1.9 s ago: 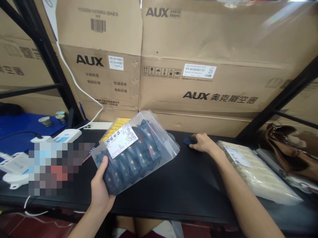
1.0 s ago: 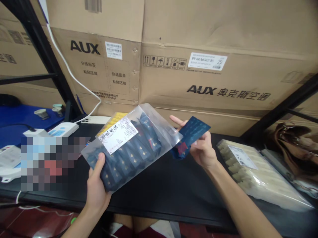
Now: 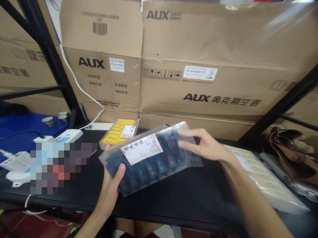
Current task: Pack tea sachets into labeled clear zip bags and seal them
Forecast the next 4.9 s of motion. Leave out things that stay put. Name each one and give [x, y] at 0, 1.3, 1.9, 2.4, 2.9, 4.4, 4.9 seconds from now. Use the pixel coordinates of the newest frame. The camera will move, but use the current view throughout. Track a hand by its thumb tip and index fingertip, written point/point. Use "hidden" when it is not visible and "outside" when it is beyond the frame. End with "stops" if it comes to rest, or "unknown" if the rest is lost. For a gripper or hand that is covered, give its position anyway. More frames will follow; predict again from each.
clear zip bag of dark blue sachets: [147, 159] [158, 172] [159, 172] [161, 174] [162, 169] [165, 167] [163, 165]
left hand: [121, 161]/[115, 150] [137, 163]/[136, 148] [139, 163]/[147, 157] [136, 158]/[144, 138] [147, 151]/[149, 143] [149, 143]/[153, 138] [148, 143]/[150, 139]
right hand: [177, 146]/[171, 140] [177, 162]/[168, 156] [177, 162]/[167, 156] [167, 164]/[160, 155] [196, 154]/[193, 148] [188, 145]/[188, 141] [185, 145]/[184, 141]

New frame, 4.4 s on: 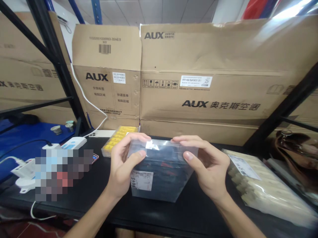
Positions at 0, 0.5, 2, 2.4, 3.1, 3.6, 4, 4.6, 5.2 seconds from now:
clear zip bag of dark blue sachets: [160, 171] [159, 170] [162, 181] [158, 178] [155, 179] [156, 179] [155, 180] [156, 183] [154, 191]
left hand: [145, 149]/[149, 144] [145, 148]/[147, 144] [173, 146]/[174, 149] [149, 139]/[148, 137] [145, 138]/[144, 142] [145, 138]/[147, 148] [145, 138]/[147, 147] [145, 145]/[146, 149] [148, 148]/[146, 155]
right hand: [182, 150]/[181, 146] [180, 150]/[178, 146] [181, 156]/[180, 149] [183, 150]/[178, 140] [150, 159]/[149, 147] [148, 143]/[149, 148] [145, 142]/[150, 149] [152, 146]/[149, 151] [147, 150]/[149, 155]

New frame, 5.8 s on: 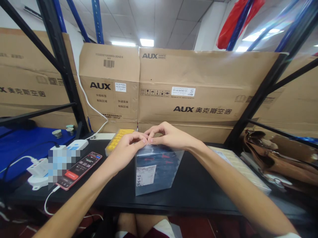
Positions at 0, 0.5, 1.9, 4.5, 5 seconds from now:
clear zip bag of dark blue sachets: [157, 169] [155, 168] [119, 136] [119, 146] [119, 146]
white smartphone: [102, 136] [102, 136] [102, 136] [66, 122] [166, 135]
left hand: [151, 140]/[147, 146] [139, 138]/[143, 141] [110, 150]/[109, 139] [73, 127]/[58, 130] [166, 138]/[164, 140]
right hand: [148, 144]/[150, 147] [150, 164]/[137, 144] [240, 164]/[248, 161] [149, 150]/[148, 154] [165, 144]/[168, 125]

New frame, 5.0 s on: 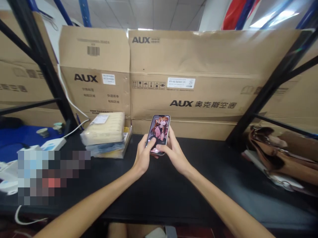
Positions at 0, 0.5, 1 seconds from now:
white smartphone: [158, 134] [155, 149] [152, 151]
left hand: [158, 138]/[157, 140] [148, 140]/[153, 142] [145, 140]/[151, 143]
right hand: [155, 145]/[161, 122] [155, 167]/[157, 136] [154, 157]/[153, 142]

